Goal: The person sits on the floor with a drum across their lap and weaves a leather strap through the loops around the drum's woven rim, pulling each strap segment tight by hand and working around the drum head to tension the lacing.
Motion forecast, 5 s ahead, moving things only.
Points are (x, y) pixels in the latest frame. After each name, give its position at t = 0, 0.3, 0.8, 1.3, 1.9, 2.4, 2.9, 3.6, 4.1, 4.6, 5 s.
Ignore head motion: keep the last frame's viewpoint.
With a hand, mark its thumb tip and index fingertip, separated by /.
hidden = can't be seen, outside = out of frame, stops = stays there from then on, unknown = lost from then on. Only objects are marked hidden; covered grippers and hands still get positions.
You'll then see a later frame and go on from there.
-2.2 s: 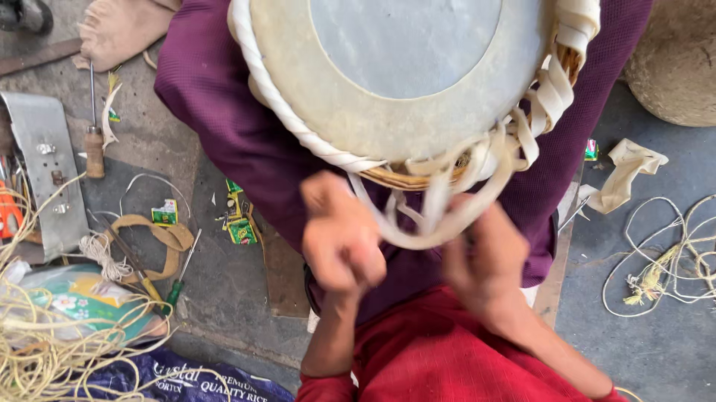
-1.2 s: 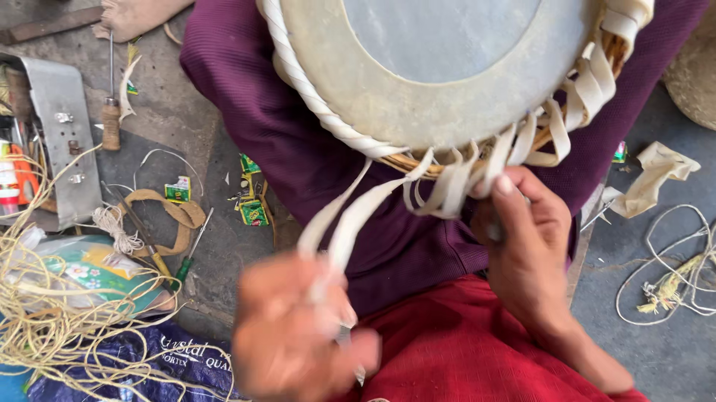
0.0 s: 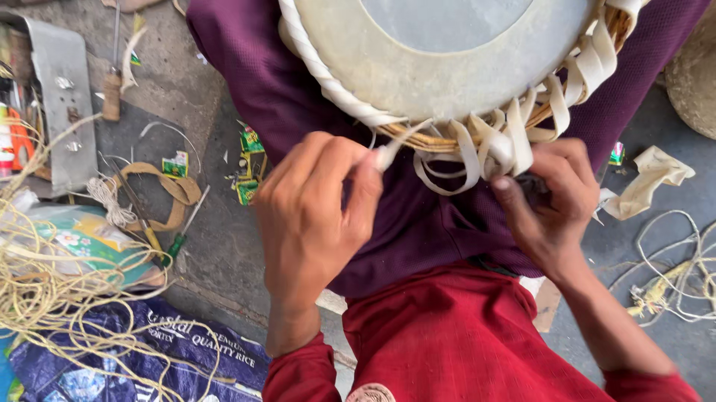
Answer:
hide-headed drum: (447, 47) (447, 47) (442, 54) (430, 21) (430, 21) (430, 21) (430, 21) (430, 21) (430, 21) (430, 21) (446, 25)
white leather strap: (431, 151) (485, 159) (505, 169) (377, 164) (513, 156) (561, 150) (492, 144) (559, 146) (535, 171) (568, 172) (592, 134)
grey cloth rag: (533, 188) hidden hidden hidden (588, 190) (617, 219) (651, 253) (669, 222) (686, 230) (702, 238) (621, 237)
left hand: (373, 153)/(362, 157) (410, 136)/(394, 107) (424, 145)/(419, 144) (397, 224)/(376, 168) (398, 187)/(387, 168) (432, 160)/(423, 111) (515, 199)/(530, 178) (549, 195)/(549, 166) (585, 241)/(547, 251) (381, 145)/(369, 126) (370, 104)/(369, 88)
right hand: (499, 177)/(514, 161) (527, 175)/(513, 170) (550, 184)/(552, 212) (571, 146)/(562, 136) (561, 180)/(552, 190) (677, 196)/(640, 227) (605, 228)/(589, 222) (619, 208)/(605, 212) (477, 204)/(481, 174) (610, 209)/(595, 224) (593, 260)/(585, 225)

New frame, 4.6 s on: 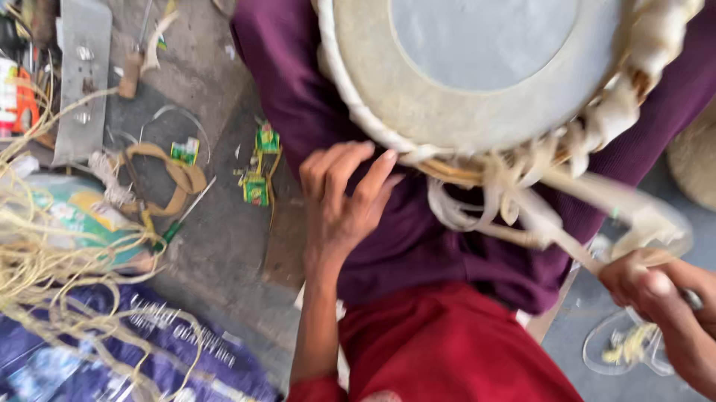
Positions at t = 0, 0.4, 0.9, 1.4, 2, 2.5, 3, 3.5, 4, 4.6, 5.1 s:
hide-headed drum: (483, 61) (488, 73) (491, 82) (499, 79) (494, 79) (494, 79) (494, 79) (497, 72) (515, 60) (510, 32) (535, 51)
white leather strap: (571, 218) (597, 187) (517, 240) (578, 187) (621, 164) (445, 252) (505, 228) (476, 135) (483, 132) (354, 113) (456, 149)
grey cloth rag: (688, 299) (612, 287) (556, 356) (651, 260) (564, 272) (500, 281) hidden hidden hidden hidden hidden
left hand: (401, 168)/(395, 151) (396, 128)/(399, 114) (427, 163)/(409, 122) (439, 162)/(406, 135) (478, 212)/(455, 199) (454, 365)/(415, 327) (519, 367)/(488, 342) (370, 119)/(423, 99) (376, 93)/(396, 108) outside/(371, 26) (352, 45)/(384, 71)
right hand: (606, 260)/(589, 271) (584, 305)/(581, 271) (565, 341)/(541, 315) (619, 267)/(612, 262) (683, 153)/(682, 143) (538, 287)/(506, 250) (416, 205)/(412, 180) (462, 204)/(439, 217) (524, 167)/(509, 229) (366, 157)/(353, 174) (480, 191)/(460, 239)

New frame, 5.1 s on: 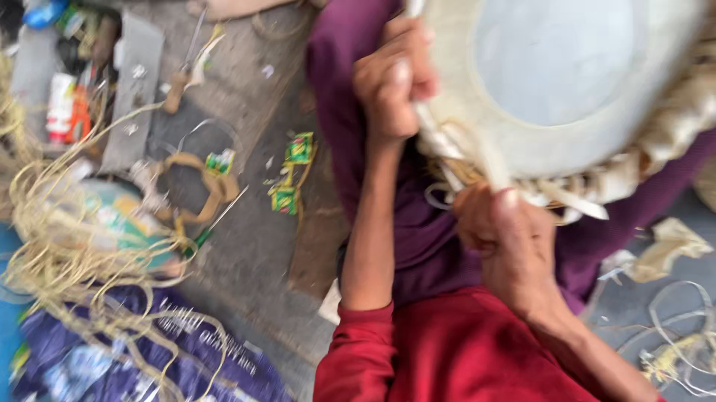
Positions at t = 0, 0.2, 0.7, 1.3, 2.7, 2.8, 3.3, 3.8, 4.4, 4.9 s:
hide-headed drum: (556, 73) (560, 77) (565, 117) (540, 86) (557, 101) (561, 105) (550, 107) (550, 107) (544, 111) (541, 109)
white leather strap: (487, 156) (503, 161) (534, 194) (495, 255) (568, 245) (572, 244) (505, 199) (497, 216) (495, 205) (513, 215)
grey cloth rag: hidden hidden hidden hidden (604, 289) (625, 293) hidden hidden (530, 243) (515, 244)
left hand: (398, 65)/(420, 88) (416, 77)/(425, 95) (445, 87)/(448, 96) (424, 280)/(421, 263) (452, 128)/(454, 123) (454, 123)/(457, 118) (479, 225)/(465, 222) (539, 245)/(498, 196) (498, 211)/(496, 171) (478, 204)/(488, 170)
right hand: (510, 193)/(490, 239) (533, 197)/(515, 246) (557, 232)/(525, 272) (574, 228)/(567, 222) (603, 243)/(588, 261) (620, 241)/(599, 257) (537, 215)/(554, 214) (501, 245)/(512, 239) (510, 223)/(516, 214) (492, 225)/(501, 215)

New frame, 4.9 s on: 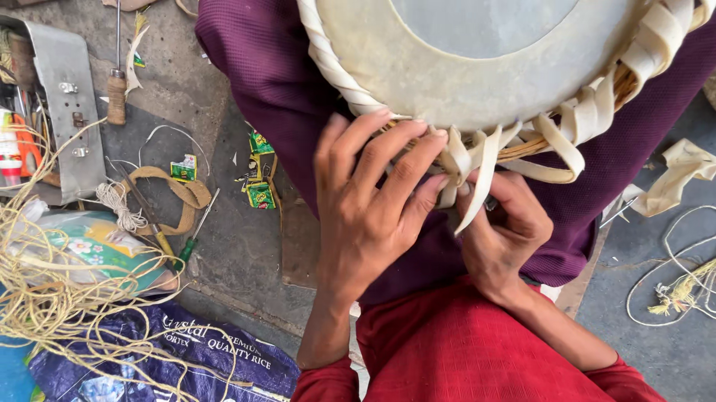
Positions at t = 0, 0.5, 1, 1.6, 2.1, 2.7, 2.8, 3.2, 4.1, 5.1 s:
hide-headed drum: (483, 51) (473, 50) (468, 50) (492, 43) (492, 42) (501, 31) (496, 42) (499, 41) (496, 18) (486, 29)
white leather strap: (481, 179) (495, 165) (490, 182) (508, 176) (512, 168) (501, 199) (513, 205) (528, 193) (552, 183) (544, 176)
grey cloth rag: (492, 207) (508, 197) (525, 186) hidden hidden (494, 213) (519, 234) (533, 210) hidden (586, 215)
left hand: (437, 175)/(436, 137) (437, 151)/(436, 118) (454, 142)/(441, 110) (487, 133)/(469, 121) (482, 137)/(462, 135) (487, 151)/(445, 128) (483, 160)/(437, 138) (482, 160)/(443, 144) (432, 92)/(414, 112) (407, 95)/(405, 90)
right hand: (465, 189)/(473, 177) (497, 171)/(491, 166) (474, 169)/(500, 160) (497, 172)/(509, 165) (493, 167)/(513, 168) (540, 167)/(503, 154) (557, 174)/(521, 180) (555, 196)/(534, 180) (596, 176)/(577, 193) (604, 190)/(589, 215)

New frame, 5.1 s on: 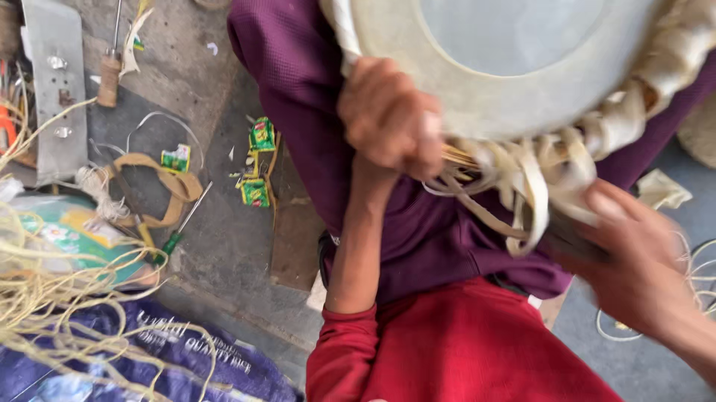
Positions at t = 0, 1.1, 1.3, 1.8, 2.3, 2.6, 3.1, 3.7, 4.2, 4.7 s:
hide-headed drum: (509, 58) (493, 66) (499, 57) (502, 33) (509, 37) (508, 36) (505, 37) (512, 25) (498, 54) (498, 54)
white leather strap: (535, 195) (520, 191) (547, 188) (641, 188) (645, 204) (646, 162) (622, 182) (628, 148) (552, 151) (478, 201)
grey cloth rag: (571, 234) (551, 185) (566, 191) (602, 203) (563, 194) (561, 216) (688, 286) (695, 182) (681, 193) (669, 204)
left hand: (428, 110)/(424, 105) (389, 169)/(361, 144) (409, 155)/(398, 113) (422, 142)/(395, 94) (408, 127)/(407, 100) (396, 107)/(405, 101) (401, 117)/(405, 108) (457, 162)/(409, 126) (514, 197)/(478, 184) (474, 253)/(459, 246)
right hand: (589, 212)/(573, 235) (545, 201)/(547, 202) (600, 186)/(572, 206) (615, 261)/(614, 238) (624, 269)/(590, 252) (657, 217)/(608, 231) (681, 256)/(635, 263) (657, 229)/(635, 214) (655, 260)/(646, 235) (611, 261)/(607, 232)

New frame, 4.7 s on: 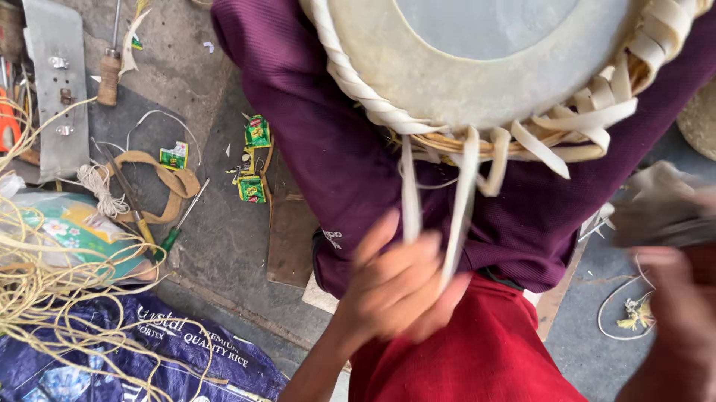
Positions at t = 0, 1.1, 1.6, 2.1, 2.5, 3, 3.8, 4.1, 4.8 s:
hide-headed drum: (483, 54) (503, 18) (525, 32) (512, 40) (512, 40) (512, 40) (512, 40) (537, 61) (533, 62)
white leather strap: (462, 201) (434, 135) (500, 120) (526, 135) (566, 189) (434, 205) (443, 96) (470, 119) (494, 128)
grey cloth rag: (660, 207) hidden hidden hidden (444, 212) (398, 160) hidden hidden hidden
left hand: (458, 253)/(443, 246) (339, 55)/(392, 72) (343, 59)/(395, 73) (422, 125)/(421, 115) (445, 165)/(437, 159) (404, 193)/(399, 187) (379, 53)/(390, 55) (364, 72)/(409, 74) (406, 114)/(421, 103)
right hand: (602, 264)/(597, 234) (441, 176)/(436, 196) (526, 175)/(509, 223) (528, 199)/(490, 199) (464, 209)/(457, 198) (420, 167)/(409, 144) (463, 164)/(450, 193) (506, 173)/(490, 215) (504, 188)/(479, 207)

